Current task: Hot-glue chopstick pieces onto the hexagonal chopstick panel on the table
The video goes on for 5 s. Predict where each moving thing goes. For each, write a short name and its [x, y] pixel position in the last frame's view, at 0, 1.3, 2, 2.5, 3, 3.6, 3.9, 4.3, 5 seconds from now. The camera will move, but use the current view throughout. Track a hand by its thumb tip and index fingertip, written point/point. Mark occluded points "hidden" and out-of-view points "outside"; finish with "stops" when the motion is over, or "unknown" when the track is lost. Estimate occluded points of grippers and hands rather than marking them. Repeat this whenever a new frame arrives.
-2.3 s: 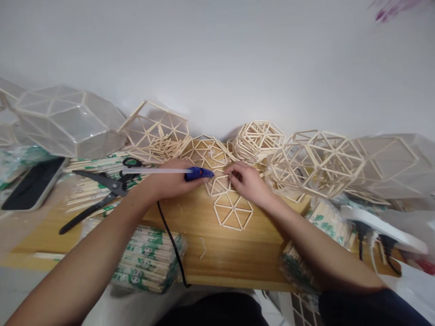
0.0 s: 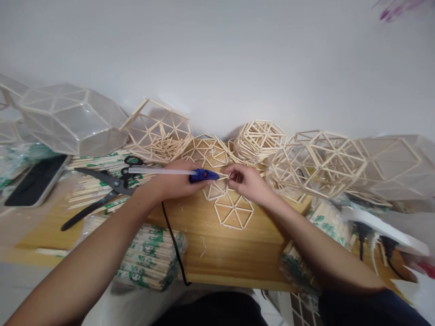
blue hot glue gun: [202, 175] [194, 179] [193, 172] [193, 168] [189, 155] [190, 156] [191, 155] [191, 155] [197, 164]
left hand: [212, 181]/[204, 182] [203, 188]/[187, 189] unknown

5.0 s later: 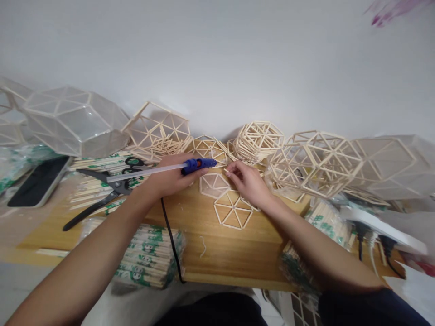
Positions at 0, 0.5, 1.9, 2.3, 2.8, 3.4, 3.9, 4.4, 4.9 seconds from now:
film-covered chopstick panel: [215, 185] [215, 185] [212, 188] [209, 193] stops
small open chopstick panel: [218, 157] [218, 157] [221, 164] [221, 170] stops
right hand: [226, 172]/[225, 173] [237, 179]/[214, 162] [236, 177]/[221, 174] [237, 178]/[228, 182] [231, 166]/[222, 162] [228, 173]/[219, 164] [229, 169]/[220, 168] [226, 171]/[222, 171] [225, 172]/[221, 172]

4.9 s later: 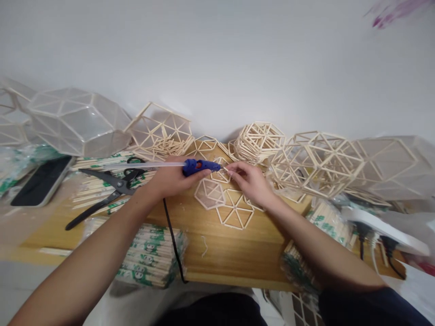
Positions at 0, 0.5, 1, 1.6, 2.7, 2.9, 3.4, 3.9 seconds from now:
left hand: [210, 171]/[199, 175] [210, 171]/[203, 172] [210, 173]/[205, 171] stops
right hand: [226, 172]/[222, 172] [225, 172]/[222, 173] [229, 176]/[222, 180] [229, 178]/[221, 182] [228, 176]/[224, 179] [227, 178]/[226, 180] stops

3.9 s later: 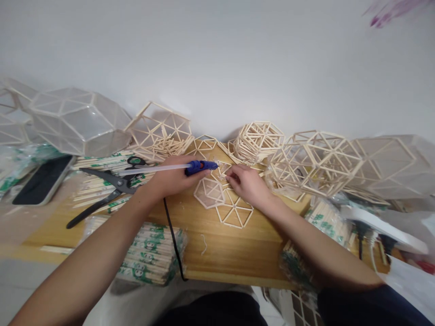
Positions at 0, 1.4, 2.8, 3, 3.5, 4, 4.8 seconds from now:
blue hot glue gun: [199, 167] [202, 167] [219, 171] [219, 171] [219, 171] [220, 170] [238, 173]
left hand: [210, 172]/[207, 169] [201, 174]/[200, 170] [172, 153]/[170, 146] [173, 152]/[168, 150] [173, 153]/[173, 151] [164, 149]/[168, 151] [190, 152]/[193, 153]
right hand: [229, 177]/[227, 180] [215, 189]/[210, 167] [216, 173]/[226, 180] [216, 173]/[226, 181] [215, 173]/[226, 181] [216, 173]/[226, 180] [244, 171]/[237, 171]

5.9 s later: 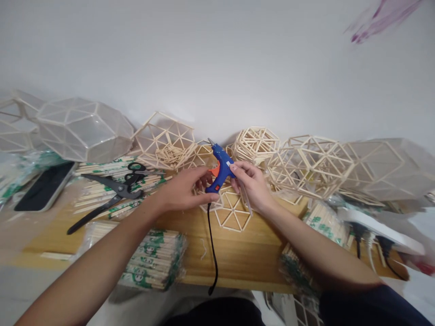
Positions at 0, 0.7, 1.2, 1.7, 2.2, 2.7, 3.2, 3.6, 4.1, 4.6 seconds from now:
blue hot glue gun: [222, 168] [194, 156] [195, 158] [196, 159] [196, 160] stops
short chopstick piece: hidden hidden [210, 182] [198, 192] [185, 203] [185, 203] [185, 201] [189, 204] [195, 216] [223, 171]
left hand: [221, 196]/[213, 185] [195, 163]/[192, 156] [197, 164]/[192, 160] [198, 165]/[194, 162] [198, 166]/[196, 163] [199, 166]/[196, 164] [199, 165]/[195, 164] [199, 166]/[195, 165] stops
right hand: [228, 164]/[229, 171] [207, 205]/[202, 204] [216, 187]/[210, 188] [205, 224]/[192, 207] [211, 196]/[206, 198] [200, 227]/[191, 208] [191, 242]/[181, 214] [194, 223]/[191, 217] [202, 211]/[199, 214] [226, 175]/[221, 176]

